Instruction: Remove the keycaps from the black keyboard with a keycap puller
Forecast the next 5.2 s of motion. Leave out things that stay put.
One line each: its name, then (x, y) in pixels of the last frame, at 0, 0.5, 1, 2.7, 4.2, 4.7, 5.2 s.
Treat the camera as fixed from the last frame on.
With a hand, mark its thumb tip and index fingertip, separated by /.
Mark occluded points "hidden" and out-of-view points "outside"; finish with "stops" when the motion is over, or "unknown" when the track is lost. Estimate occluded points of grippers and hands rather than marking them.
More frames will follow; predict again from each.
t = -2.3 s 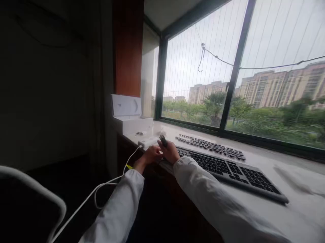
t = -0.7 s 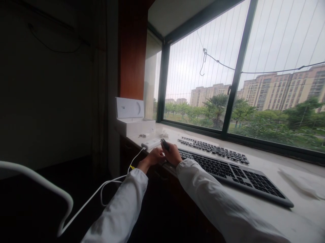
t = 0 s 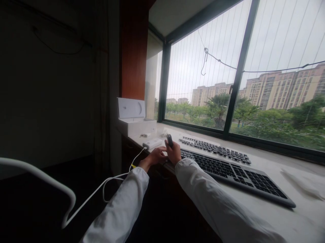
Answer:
dark gray keycap puller: (170, 142) (178, 141) (177, 141) (177, 140) (185, 142) (186, 142) (181, 141)
right hand: (166, 140)/(168, 148) (170, 138)/(172, 146) (168, 140)/(171, 147) (172, 136)/(173, 145) (181, 139)/(177, 142) (182, 139)/(177, 142) (175, 138)/(174, 145)

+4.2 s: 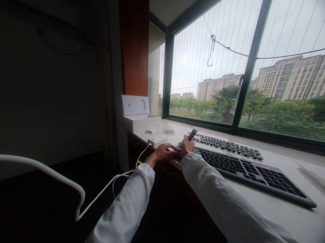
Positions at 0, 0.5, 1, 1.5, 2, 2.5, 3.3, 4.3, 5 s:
dark gray keycap puller: (190, 138) (191, 138) (186, 137) (176, 138) (176, 141) (176, 141) (251, 172) (244, 177) (241, 177)
small black keycap: hidden hidden hidden hidden hidden hidden (179, 139) (185, 131) (185, 135)
left hand: (177, 153)/(178, 152) (178, 153)/(178, 151) (177, 153)/(177, 151) (176, 154)/(177, 152) (175, 154)/(176, 153) (174, 153)/(175, 152) (180, 140)/(178, 139) (186, 132)/(185, 132) (186, 136)/(186, 137)
right hand: (186, 135)/(182, 138) (187, 135)/(182, 138) (180, 134)/(179, 140) (170, 136)/(174, 144) (170, 139)/(175, 147) (169, 137)/(172, 146) (240, 164)/(240, 167) (235, 167)/(236, 173) (230, 166)/(235, 175)

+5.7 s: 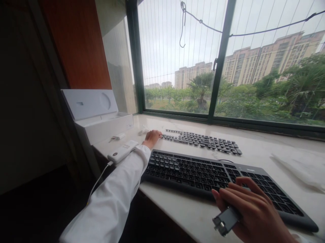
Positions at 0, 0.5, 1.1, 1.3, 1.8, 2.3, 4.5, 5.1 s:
dark gray keycap puller: (233, 215) (232, 215) (231, 214) (231, 214) (230, 215) (228, 211) hidden (232, 192)
right hand: (217, 197)/(221, 207) (217, 196)/(220, 206) (216, 197)/(219, 206) (216, 197)/(221, 207) (215, 196)/(222, 209) (218, 194)/(224, 209) (228, 191)/(220, 194) (227, 187)/(219, 183)

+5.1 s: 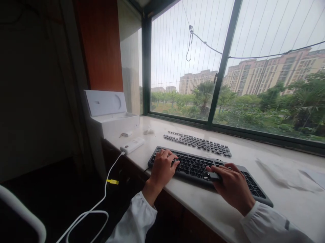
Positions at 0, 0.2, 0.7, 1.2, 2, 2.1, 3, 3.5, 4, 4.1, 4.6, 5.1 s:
dark gray keycap puller: (216, 177) (211, 171) (199, 145) (192, 144) (190, 143) (189, 143) (178, 145) (177, 147) (176, 149) (181, 147) (192, 142) (198, 140)
left hand: (179, 161)/(178, 159) (176, 160)/(176, 159) (175, 161)/(176, 160) (176, 162)/(176, 160) (175, 161)/(176, 160) (175, 161)/(176, 160) (174, 162)/(175, 158) (175, 162)/(174, 158) (174, 162)/(174, 160) (174, 162)/(174, 160) (172, 161)/(172, 157) (173, 161)/(174, 156)
right hand: (213, 174)/(208, 171) (202, 165)/(204, 172) (194, 136)/(193, 146) (185, 138)/(187, 147) (183, 139)/(184, 148) (183, 139)/(183, 148) (172, 142)/(175, 151) (171, 144)/(175, 153) (172, 144)/(175, 154) (176, 142)/(178, 152) (186, 137)/(186, 148) (192, 138)/(194, 147)

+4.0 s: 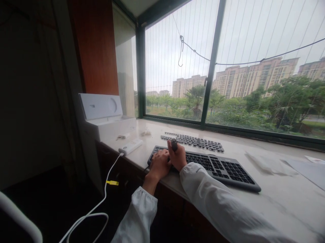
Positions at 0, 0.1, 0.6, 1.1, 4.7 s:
dark gray keycap puller: (174, 146) (178, 143) (188, 139) (194, 135) (238, 187)
left hand: (172, 159)/(172, 157) (173, 159)/(173, 157) (171, 157)/(170, 154) (172, 157)/(172, 153) (173, 134)/(173, 134)
right hand: (170, 141)/(174, 150) (174, 139)/(176, 148) (183, 134)/(183, 144) (188, 134)/(191, 143) (228, 179)/(235, 189)

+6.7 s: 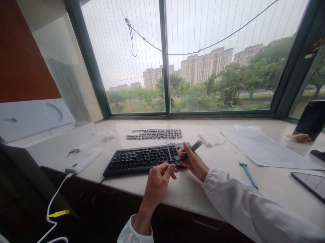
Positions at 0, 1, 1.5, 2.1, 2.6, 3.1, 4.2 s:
dark gray keycap puller: (190, 151) (188, 153) (189, 152) (190, 152) (170, 145) (137, 137) (137, 141)
left hand: (175, 165)/(177, 173) (172, 163)/(177, 171) (130, 159)/(132, 158) (127, 160)/(130, 160) (125, 161)/(129, 160) stops
right hand: (184, 143)/(180, 155) (185, 144)/(180, 156) (180, 148)/(178, 155) (177, 154)/(178, 154) (157, 145)/(162, 152) (128, 135)/(136, 141) (128, 141)/(135, 146)

